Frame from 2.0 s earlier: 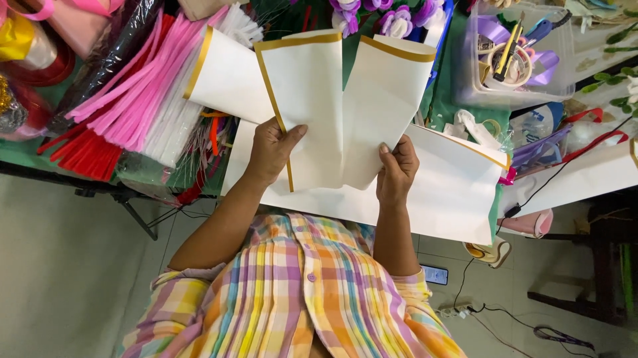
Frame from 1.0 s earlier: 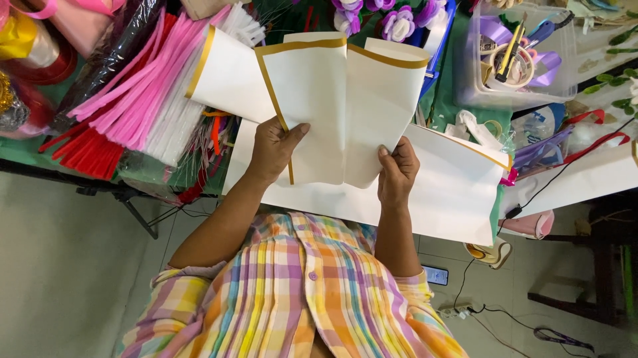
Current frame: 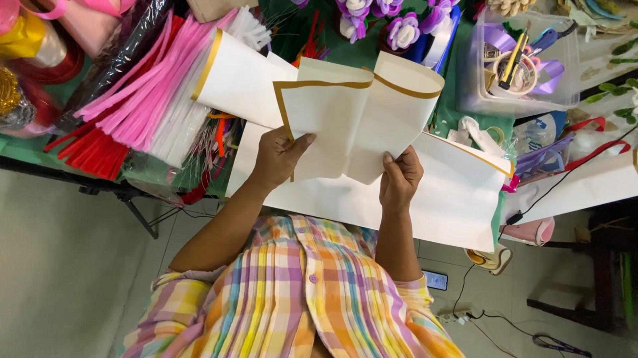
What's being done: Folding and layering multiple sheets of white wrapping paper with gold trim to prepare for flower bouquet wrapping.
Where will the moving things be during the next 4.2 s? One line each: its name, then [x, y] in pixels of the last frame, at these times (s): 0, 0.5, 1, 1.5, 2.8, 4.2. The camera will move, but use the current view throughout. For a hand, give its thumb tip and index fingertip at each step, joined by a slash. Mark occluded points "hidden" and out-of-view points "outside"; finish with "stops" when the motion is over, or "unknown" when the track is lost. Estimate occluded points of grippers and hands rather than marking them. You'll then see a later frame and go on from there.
folded white gold-trimmed paper sheet: [322, 121] [316, 117] [320, 121] [318, 121] [309, 97] [316, 113]
narrow folded white gold-trimmed paper sheet: [391, 119] [389, 120] [389, 120] [387, 119] [379, 105] [375, 120]
left hand: [315, 136]/[311, 147] [307, 136]/[311, 135] [308, 139]/[312, 135] [305, 137]/[312, 132] [304, 116]/[306, 116] [308, 130]/[309, 130]
right hand: [390, 156]/[391, 149] [390, 155]/[390, 147] [390, 154]/[392, 147] [388, 151]/[389, 144] [384, 135]/[383, 128] [388, 140]/[398, 122]

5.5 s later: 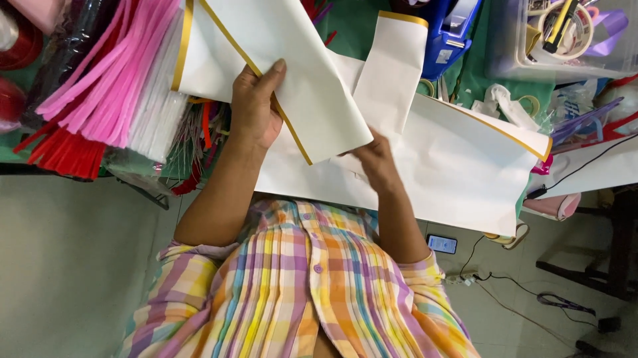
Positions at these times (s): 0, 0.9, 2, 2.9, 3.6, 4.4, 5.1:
folded white gold-trimmed paper sheet: [291, 70] [274, 66] [262, 72] [283, 85] [289, 94] [303, 89] [289, 81]
left hand: [282, 62]/[280, 50] [264, 71]/[255, 64] [248, 77]/[246, 60] [282, 111]/[291, 99] [289, 95]/[289, 83] [302, 101]/[303, 92] [294, 89]/[291, 75]
right hand: [347, 145]/[343, 127] [327, 149]/[317, 144] [318, 157]/[315, 164] [378, 137]/[354, 98] [325, 132]/[327, 129] [411, 108]/[413, 105] [352, 148]/[346, 153]

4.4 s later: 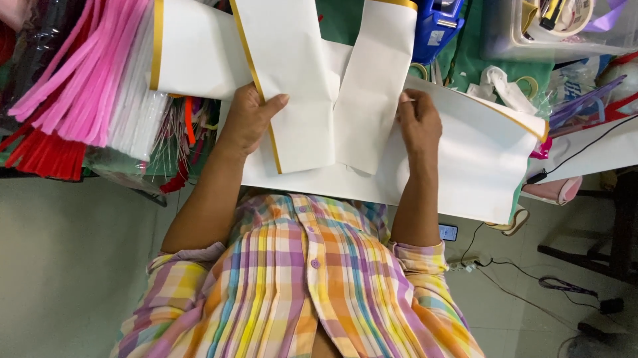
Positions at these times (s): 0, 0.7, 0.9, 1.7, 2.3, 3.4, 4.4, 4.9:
folded white gold-trimmed paper sheet: [289, 80] [273, 72] [276, 70] [297, 81] [303, 88] [324, 75] [309, 79] [304, 73]
left hand: [289, 92]/[289, 82] [279, 80]/[276, 65] [276, 80]/[273, 65] [303, 111]/[305, 101] [267, 47]/outside outside [328, 130]/[325, 121] [315, 108]/[312, 105]
right hand: [404, 95]/[406, 92] [342, 139]/[336, 144] [348, 143]/[340, 148] [351, 154]/[339, 119] [350, 148]/[350, 137] [361, 140]/[360, 136] [340, 137]/[339, 126] [378, 124]/[376, 104]

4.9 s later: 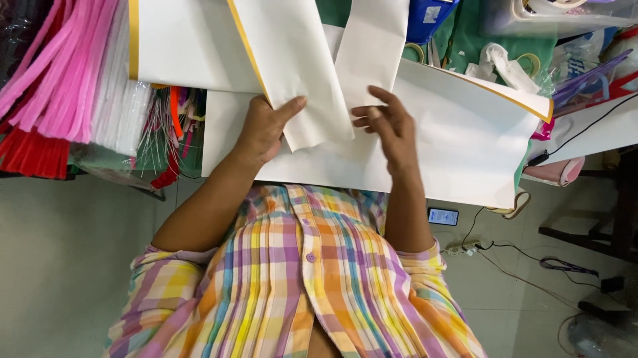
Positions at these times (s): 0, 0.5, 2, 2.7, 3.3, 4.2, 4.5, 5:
folded white gold-trimmed paper sheet: [292, 60] [304, 57] [283, 85] [232, 53] [230, 51] [238, 51] [235, 53] [233, 46]
large white gold-trimmed paper sheet: [367, 129] [367, 129] [367, 129] [367, 129] [367, 129] [375, 123] [373, 120] [371, 116]
left hand: [306, 96]/[303, 94] [315, 105]/[312, 103] [295, 127]/[293, 122] [274, 114]/[265, 99] [279, 114]/[270, 98] stops
right hand: [372, 111]/[370, 90] [340, 124]/[337, 123] [320, 131]/[323, 134] [451, 69]/[462, 46] outside [500, 102]/[501, 93] [450, 110]/[442, 100] [454, 115]/[466, 94]

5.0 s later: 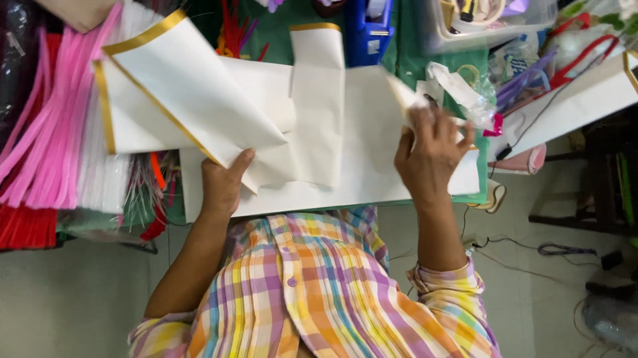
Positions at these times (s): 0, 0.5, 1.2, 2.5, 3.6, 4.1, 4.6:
folded white gold-trimmed paper sheet: [202, 99] [221, 102] [294, 122] [466, 55] [444, 58] [427, 54] [392, 49]
narrow folded white gold-trimmed paper sheet: [318, 104] [318, 104] [318, 104] [279, 75] [169, 56] [50, 72] [27, 68]
folded white gold-trimmed paper sheet: [143, 119] [143, 119] [143, 119] [143, 119] [51, 107] outside outside
large white gold-trimmed paper sheet: [334, 141] [315, 148] stops
left hand: [254, 151]/[245, 142] [268, 152]/[260, 142] [283, 151]/[274, 139] [313, 101]/[306, 115] [190, 79]/[194, 57] [63, 106]/[50, 76] [87, 108]/[14, 54]
right hand: [409, 128]/[413, 109] [292, 160]/[290, 156] [372, 128]/[356, 114] [429, 134]/[438, 128] [415, 137]/[425, 118] [404, 133]/[410, 119] [398, 128]/[395, 133]

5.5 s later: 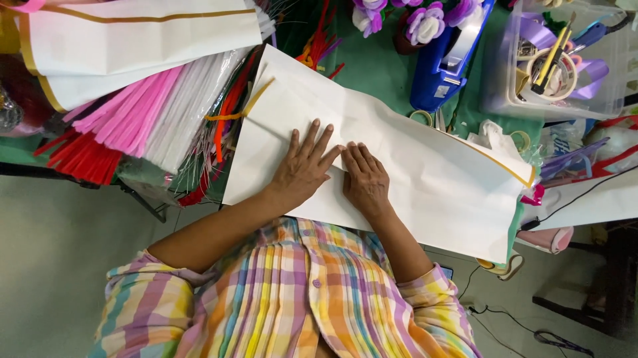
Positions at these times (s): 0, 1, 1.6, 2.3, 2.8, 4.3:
folded white gold-trimmed paper sheet: [304, 127] [307, 134] [304, 131] [304, 136] [302, 138] [310, 140]
left hand: [326, 173]/[340, 144] [303, 158]/[317, 136] [347, 188]/[354, 160] [335, 180]/[340, 154] stops
right hand: [350, 165]/[341, 146] [347, 169]/[340, 149] [344, 173]/[345, 152] [346, 172]/[343, 151] [352, 181]/[357, 159] [366, 159]/[372, 149]

